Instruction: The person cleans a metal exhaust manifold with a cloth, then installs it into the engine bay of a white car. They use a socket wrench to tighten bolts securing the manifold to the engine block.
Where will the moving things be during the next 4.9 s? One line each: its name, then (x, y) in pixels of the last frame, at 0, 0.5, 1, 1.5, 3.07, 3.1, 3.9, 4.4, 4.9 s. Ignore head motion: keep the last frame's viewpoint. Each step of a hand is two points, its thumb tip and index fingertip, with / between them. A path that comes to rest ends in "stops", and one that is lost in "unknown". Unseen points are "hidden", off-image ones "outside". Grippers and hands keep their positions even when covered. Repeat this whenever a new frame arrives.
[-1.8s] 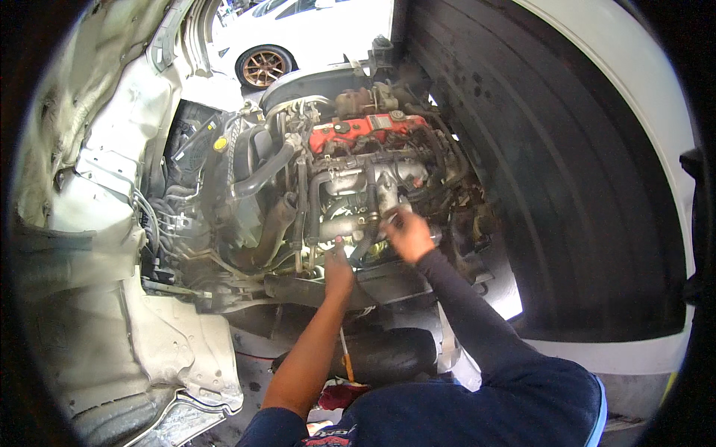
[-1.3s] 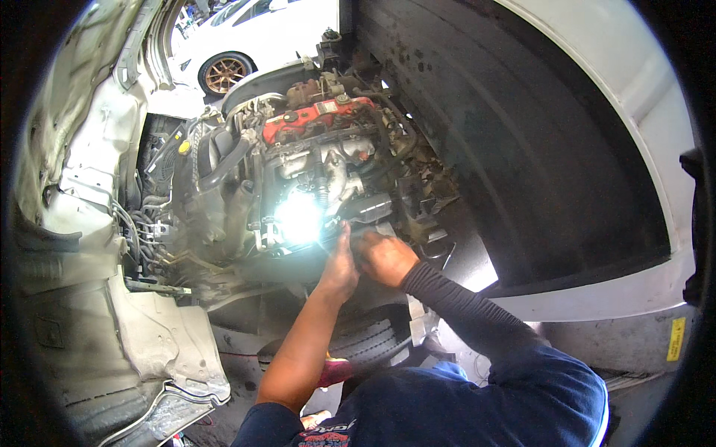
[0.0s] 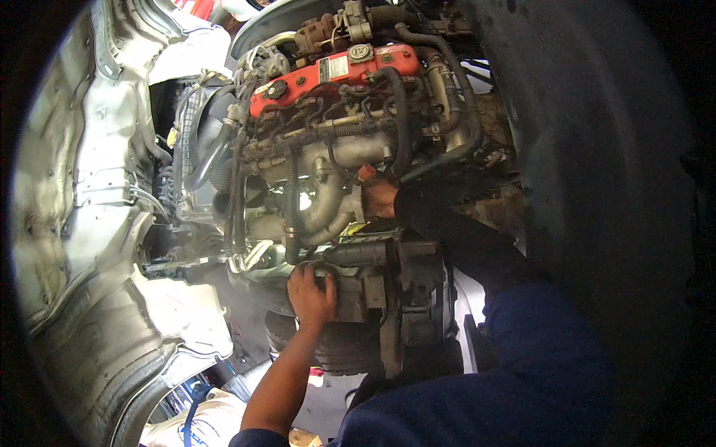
left hand: (328, 275)/(315, 264) (325, 279)/(311, 268) (318, 277)/(307, 265) (318, 277)/(307, 267) (326, 281)/(312, 270) (326, 280)/(308, 269) (336, 235)/(311, 195) (323, 217)/(309, 189) (335, 232)/(309, 189)
right hand: (357, 186)/(351, 188) (351, 180)/(345, 189) (344, 191)/(333, 185) (338, 189)/(329, 193) (346, 191)/(339, 195) (345, 190)/(338, 194) (346, 189)/(340, 195) (346, 187)/(338, 193) (352, 194)/(343, 198)

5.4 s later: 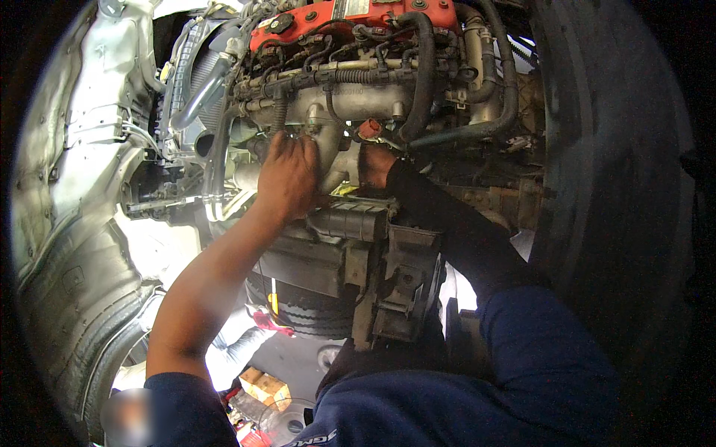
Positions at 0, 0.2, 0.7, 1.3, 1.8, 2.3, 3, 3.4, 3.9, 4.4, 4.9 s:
right hand: (350, 146)/(341, 151) (350, 141)/(341, 147) (349, 145)/(340, 152) (344, 146)/(336, 153) (340, 145)/(331, 151) (337, 145)/(326, 152) (342, 147)/(330, 151) (345, 140)/(336, 146) (354, 130)/(344, 137) (357, 127)/(358, 139) (361, 124)/(358, 132)

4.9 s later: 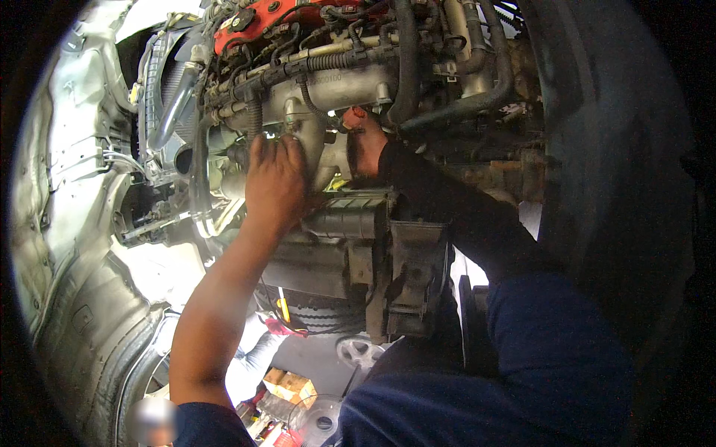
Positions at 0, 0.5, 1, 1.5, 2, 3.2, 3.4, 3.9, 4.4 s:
left hand: (317, 195)/(288, 135) (314, 196)/(287, 137) (317, 198)/(285, 139) (310, 195)/(283, 136) (315, 196)/(285, 138) (312, 188)/(288, 136) (312, 189)/(288, 136) (310, 185)/(288, 137) (299, 177)/(291, 139)
right hand: (345, 112)/(343, 121) (344, 117)/(338, 123) (344, 116)/(340, 124) (339, 115)/(341, 126) (344, 114)/(336, 126) (345, 119)/(346, 126) (341, 129)/(330, 138) (335, 135)/(326, 145) (341, 129)/(328, 142)

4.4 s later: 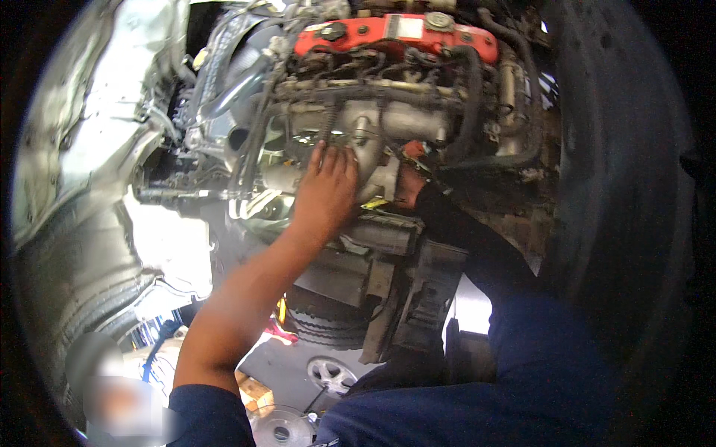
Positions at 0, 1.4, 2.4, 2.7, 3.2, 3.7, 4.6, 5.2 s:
silver offset ring wrench: hidden hidden (272, 275) (272, 275) (272, 275) (294, 245) (264, 368) (270, 322)
left hand: (346, 186)/(349, 151) (337, 425)/(332, 423) (377, 425)/(373, 421) (327, 411)/(332, 409) (302, 294)/(301, 290) (313, 245)/(308, 240) (272, 377)/(275, 385) (288, 304)/(268, 293)
right hand: (384, 156)/(368, 165) (544, 230)/(543, 220) (283, 331)/(270, 315) (287, 328)/(283, 317) (313, 327)/(306, 320) (327, 310)/(320, 303) (275, 366)/(264, 354) (298, 330)/(331, 311)

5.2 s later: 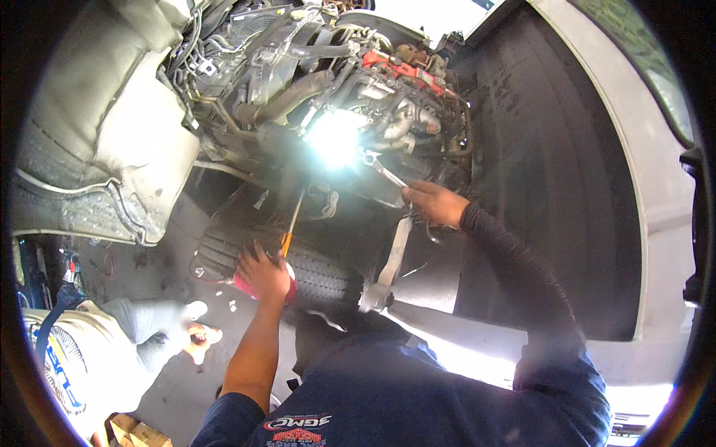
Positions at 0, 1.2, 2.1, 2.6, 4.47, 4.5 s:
silver offset ring wrench: (390, 175) hidden (428, 126) hidden (421, 122) (421, 123)
left hand: (278, 252)/(252, 241) (276, 258)/(255, 248) (274, 261)/(255, 249) stops
right hand: (404, 189)/(403, 194) (411, 103)/(409, 100) (436, 127)/(441, 127) (412, 101)/(411, 97) (433, 127)/(445, 133) (433, 128)/(444, 133)

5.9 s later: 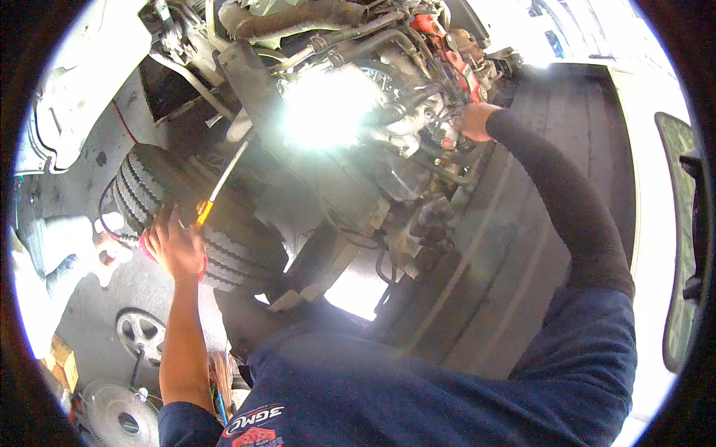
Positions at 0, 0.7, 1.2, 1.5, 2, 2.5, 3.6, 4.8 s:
silver offset ring wrench: (452, 117) (458, 130) (455, 131) (454, 134) (452, 132) (438, 185) (396, 138) (395, 133)
left hand: (191, 227)/(172, 204) (191, 228)/(173, 209) (190, 230)/(170, 211) (188, 230)/(170, 214) (185, 227)/(165, 207) (397, 121)/(394, 86) (404, 98)/(409, 64) (402, 97)/(405, 63)
right hand: (466, 135)/(476, 130) (471, 136)/(483, 141) (471, 138)/(482, 144) (467, 145)/(477, 152) (462, 138)/(471, 144) (449, 195)/(446, 189) (399, 149)/(394, 138) (395, 144)/(390, 142)

